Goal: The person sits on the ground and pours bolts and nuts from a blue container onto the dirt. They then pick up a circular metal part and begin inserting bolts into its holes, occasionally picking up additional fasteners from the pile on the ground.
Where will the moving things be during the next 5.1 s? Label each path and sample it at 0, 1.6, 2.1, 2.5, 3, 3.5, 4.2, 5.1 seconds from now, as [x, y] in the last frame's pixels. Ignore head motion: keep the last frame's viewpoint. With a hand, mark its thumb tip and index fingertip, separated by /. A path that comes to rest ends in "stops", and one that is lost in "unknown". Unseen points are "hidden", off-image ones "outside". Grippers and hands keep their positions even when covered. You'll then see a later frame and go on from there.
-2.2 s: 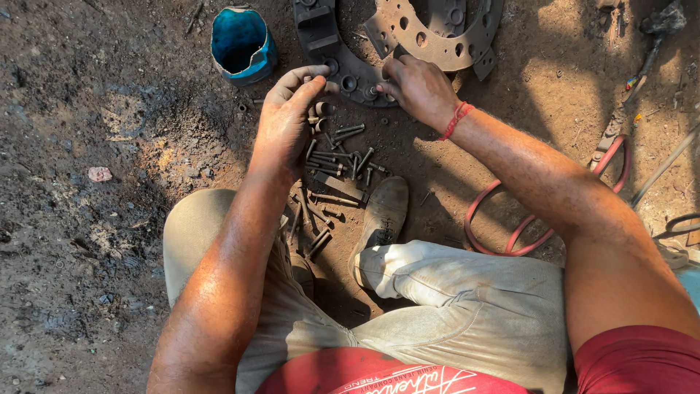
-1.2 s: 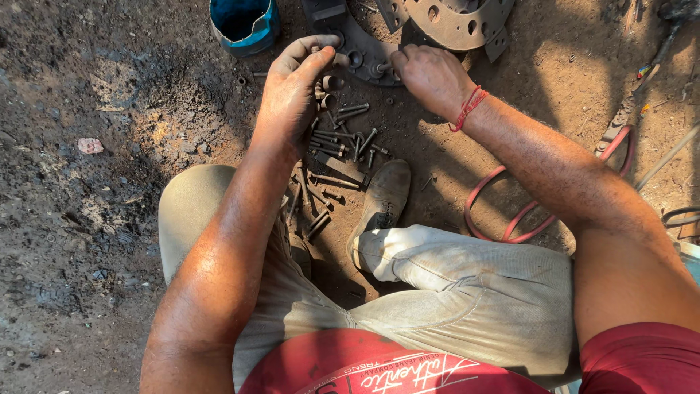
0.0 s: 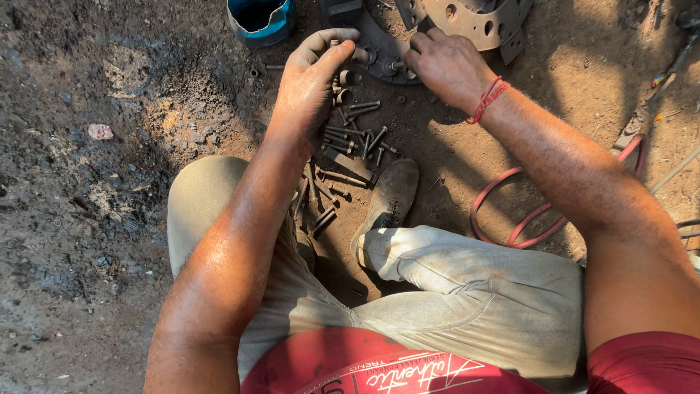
short steel bolt with nut: hidden hidden hidden [347, 187] [391, 87] [380, 87] [372, 87] [385, 86]
right hand: [426, 66]/[417, 59] [376, 183]/[367, 174] [353, 182]/[357, 183] [348, 181]/[347, 169] [412, 81]/[396, 82] [396, 95]/[390, 70] [390, 85]/[380, 88] [401, 92]/[386, 72]

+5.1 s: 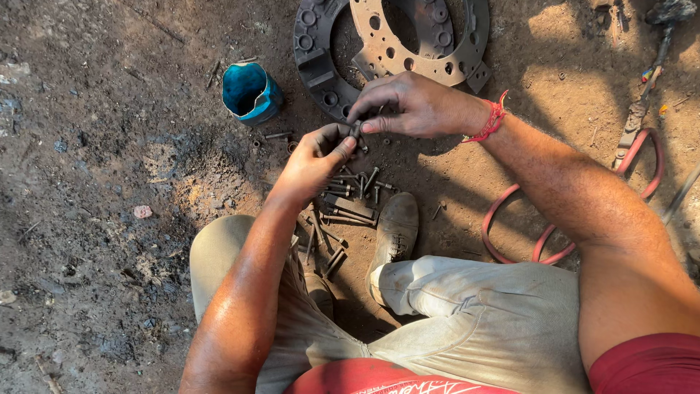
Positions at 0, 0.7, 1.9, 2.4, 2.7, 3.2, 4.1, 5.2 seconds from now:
short steel bolt with nut: [357, 131] hidden [378, 112] [379, 112] [380, 110] [382, 106] hidden hidden
left hand: [354, 139]/[361, 141] [351, 133]/[362, 143] [315, 107]/[329, 104] [316, 107]/[330, 106] [328, 110]/[341, 112] stops
right hand: [366, 134]/[353, 120] [373, 101]/[365, 95] [383, 115]/[385, 106] [384, 114]/[384, 105] [377, 110]/[379, 103] [387, 108]/[393, 96] [380, 107]/[378, 98] [385, 113]/[385, 103]

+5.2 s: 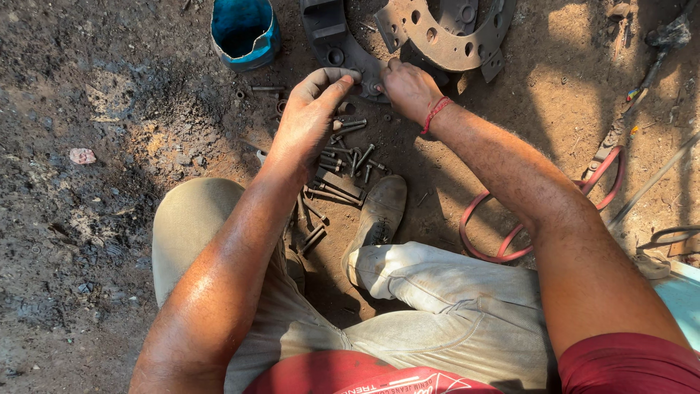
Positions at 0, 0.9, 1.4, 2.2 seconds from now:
right hand: [389, 88]/[390, 77] [373, 86]/[392, 89] [380, 82]/[388, 77] [381, 86]/[390, 75]

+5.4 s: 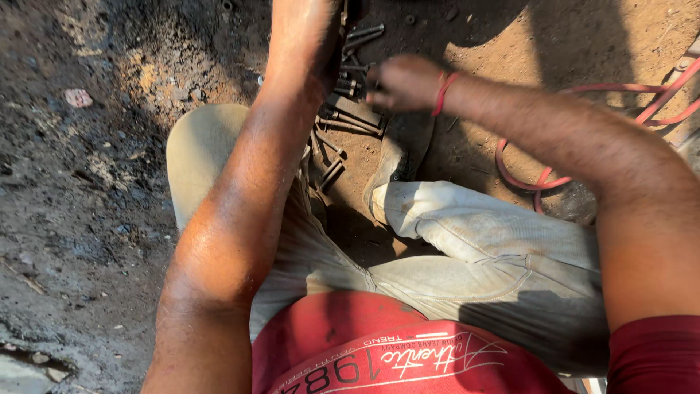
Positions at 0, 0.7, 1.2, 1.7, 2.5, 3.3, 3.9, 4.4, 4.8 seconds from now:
right hand: [371, 99]/[377, 83] [358, 124]/[363, 124] [379, 105]/[373, 96] [388, 73]/[380, 62] outside/[370, 6] outside outside outside outside

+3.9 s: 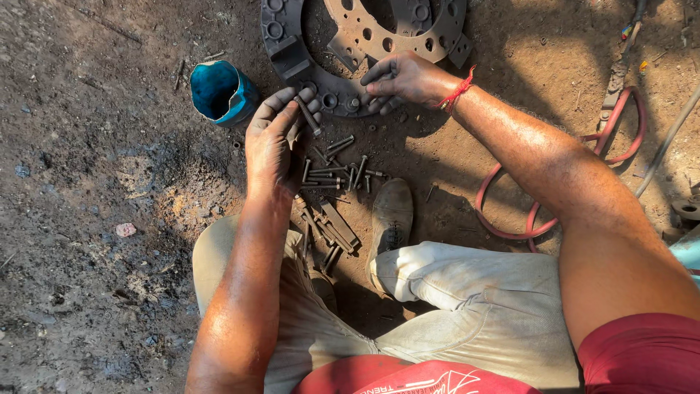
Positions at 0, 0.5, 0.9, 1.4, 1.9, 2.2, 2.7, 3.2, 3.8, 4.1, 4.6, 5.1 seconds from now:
long steel hex bolt: [360, 171] [360, 171] [360, 171] [360, 171] [360, 171] [360, 171] [360, 171] hidden hidden hidden [361, 156] [370, 150]
left hand: [291, 102]/[291, 91] [303, 106]/[305, 97] [293, 101]/[299, 93] [295, 97]/[303, 89] [218, 60]/[189, 33] [198, 53]/[167, 32] [177, 51]/[139, 32] [205, 64]/[170, 47] [175, 50]/[141, 29] [209, 43]/[203, 31] [341, 134]/[345, 128] [353, 121]/[351, 122]
right hand: [372, 85]/[364, 83] [361, 90]/[348, 85] [378, 105]/[372, 101] [403, 136]/[399, 126] [407, 158]/[410, 150] [411, 184]/[410, 174] [393, 187]/[389, 178] [367, 187]/[349, 175] [369, 187]/[360, 180] [367, 183]/[360, 176] [361, 149]/[353, 149] [370, 140]/[359, 139]

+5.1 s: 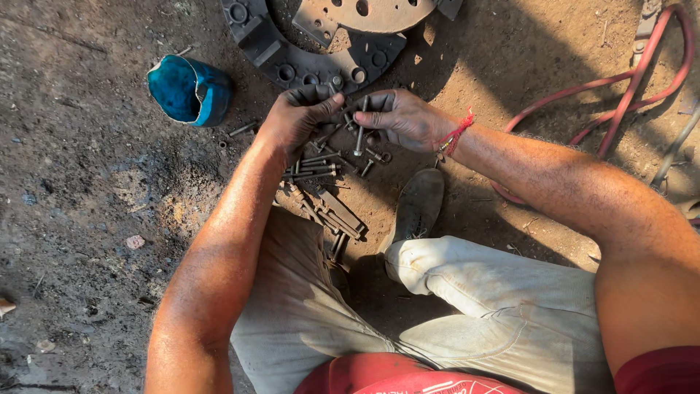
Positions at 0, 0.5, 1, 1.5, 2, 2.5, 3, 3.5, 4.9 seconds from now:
long steel hex bolt: [361, 127] [386, 123] [378, 142] [373, 156] [371, 112] [363, 83] outside hidden hidden
left hand: [338, 98]/[339, 98] [341, 83]/[342, 82] [325, 77]/[331, 83] [324, 78]/[330, 82] [326, 115]/[323, 110] [340, 132]/[333, 128] [321, 112]/[314, 110] [146, 52]/[138, 49] [140, 62]/[142, 65]
right hand: [361, 116]/[350, 115] [369, 114]/[365, 114] [378, 161]/[368, 154] [375, 165]/[367, 159] [372, 114]/[371, 115] [368, 83]/[369, 90] [419, 10]/outside outside outside

